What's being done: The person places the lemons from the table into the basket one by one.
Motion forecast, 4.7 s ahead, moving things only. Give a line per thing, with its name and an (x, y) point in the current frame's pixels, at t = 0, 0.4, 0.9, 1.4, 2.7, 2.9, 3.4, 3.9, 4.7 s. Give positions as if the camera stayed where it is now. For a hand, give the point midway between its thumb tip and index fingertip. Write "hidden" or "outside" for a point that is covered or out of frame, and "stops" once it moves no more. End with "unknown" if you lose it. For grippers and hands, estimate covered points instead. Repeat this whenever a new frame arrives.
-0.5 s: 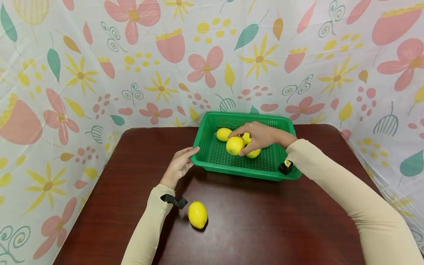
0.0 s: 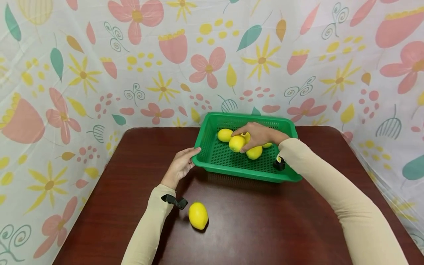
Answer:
yellow lemon: (198, 216) (198, 216) (198, 216) (198, 216) (198, 216) (198, 216) (198, 214) (200, 213) (208, 207)
right hand: (242, 144) (241, 148) (241, 146) (242, 136) (207, 206) (203, 210) (200, 216) (202, 216) (210, 210)

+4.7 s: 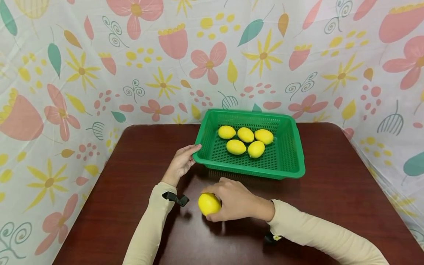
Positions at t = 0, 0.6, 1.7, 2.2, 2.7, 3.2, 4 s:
yellow lemon: (209, 204) (219, 186) (220, 137) (219, 137) (217, 142) stops
right hand: (211, 207) (220, 189) (223, 137) (222, 137) (220, 142) (220, 140) (245, 135)

